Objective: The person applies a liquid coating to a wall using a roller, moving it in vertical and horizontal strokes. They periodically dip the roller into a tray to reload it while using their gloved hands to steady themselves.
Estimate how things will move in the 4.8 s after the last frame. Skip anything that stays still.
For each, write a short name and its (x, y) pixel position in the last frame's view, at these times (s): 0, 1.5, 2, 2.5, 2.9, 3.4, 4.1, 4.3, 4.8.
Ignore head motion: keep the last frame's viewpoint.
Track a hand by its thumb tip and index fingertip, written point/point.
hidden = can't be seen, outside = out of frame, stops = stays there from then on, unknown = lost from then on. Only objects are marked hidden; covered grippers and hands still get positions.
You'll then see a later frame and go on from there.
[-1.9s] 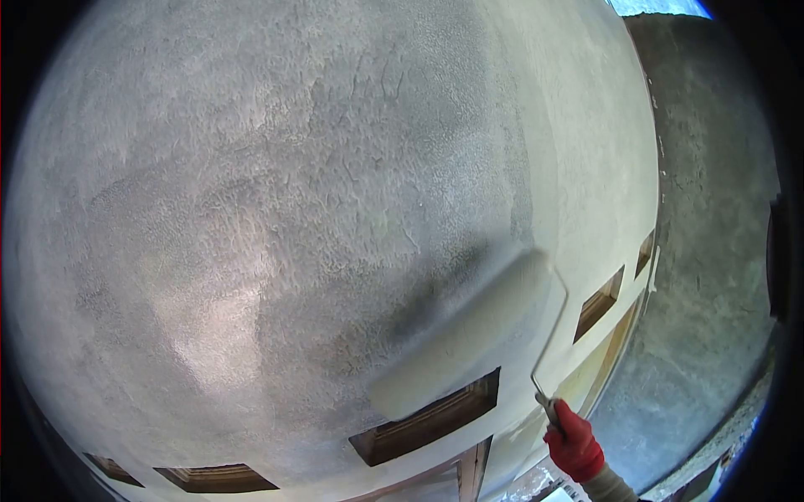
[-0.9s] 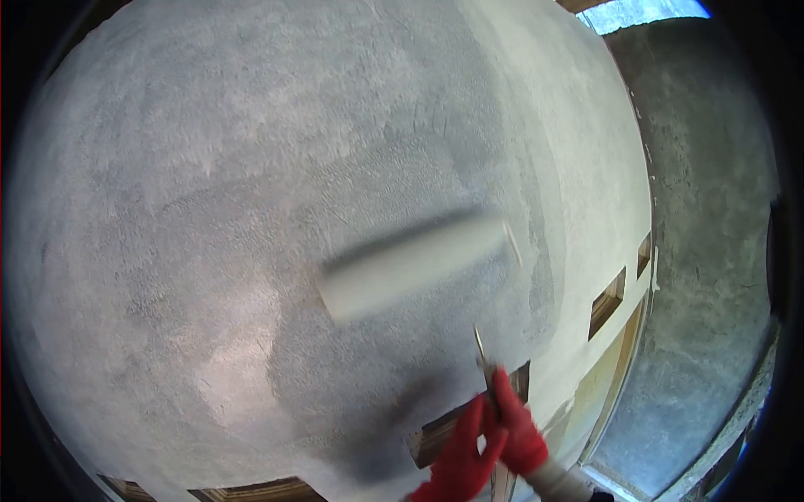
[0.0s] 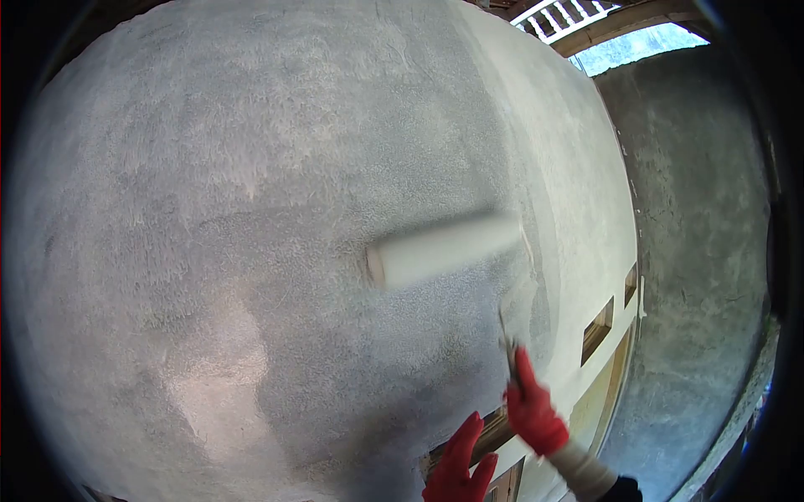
white paint roller: (446, 250) (411, 78) (392, 23) outside (364, 76) (380, 309) (404, 433) (410, 452) (418, 487)
left hand: (492, 458)/(476, 422) (450, 467)/(438, 424) unknown
right hand: (512, 381)/(521, 342) (508, 197)/(500, 157) unknown

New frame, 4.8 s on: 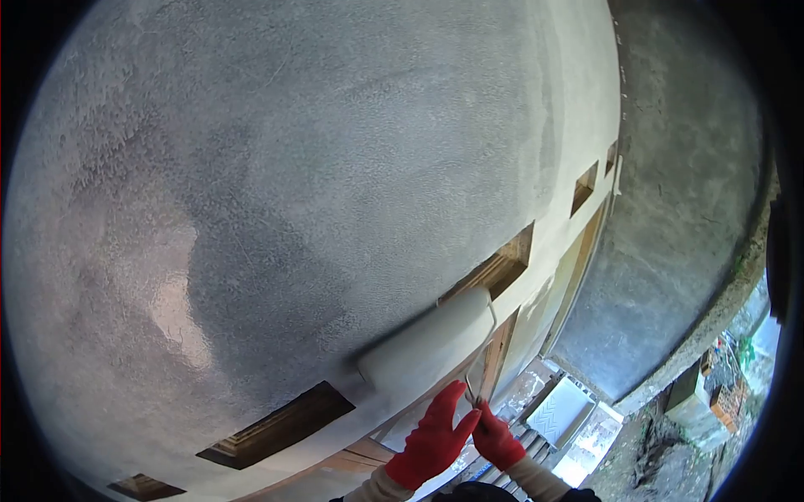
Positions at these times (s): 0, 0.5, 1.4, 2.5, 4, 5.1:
white paint roller: (427, 343) (381, 323) (408, 404) (422, 412) (357, 119) hidden
left hand: (472, 414)/(460, 382) (456, 394)/(443, 370) (464, 446)/(458, 438) (467, 451)/(462, 440) (435, 455)/(421, 408) (322, 477)/(289, 386)
right hand: (472, 425)/(477, 397) (456, 414)/(455, 387) (473, 468)/(468, 449) (480, 471)/(478, 453) (473, 336)/(485, 285) unknown

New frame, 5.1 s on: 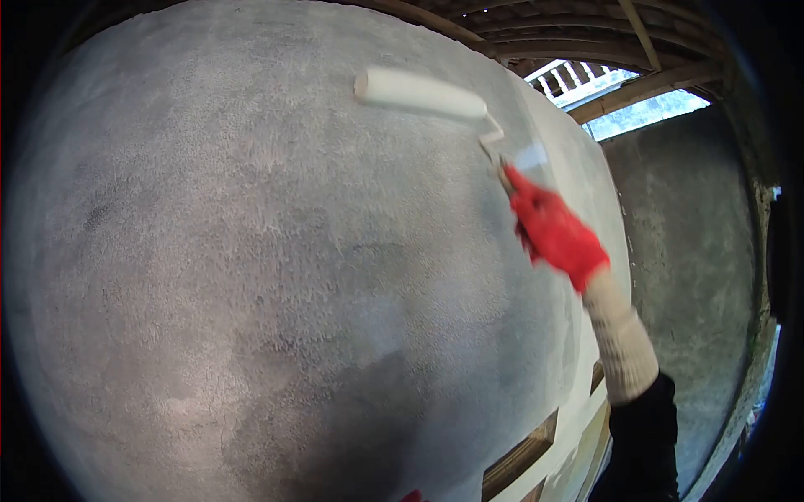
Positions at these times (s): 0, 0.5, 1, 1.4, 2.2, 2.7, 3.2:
white paint roller: (421, 94) (399, 78) (375, 62) (419, 441) outside outside (367, 375)

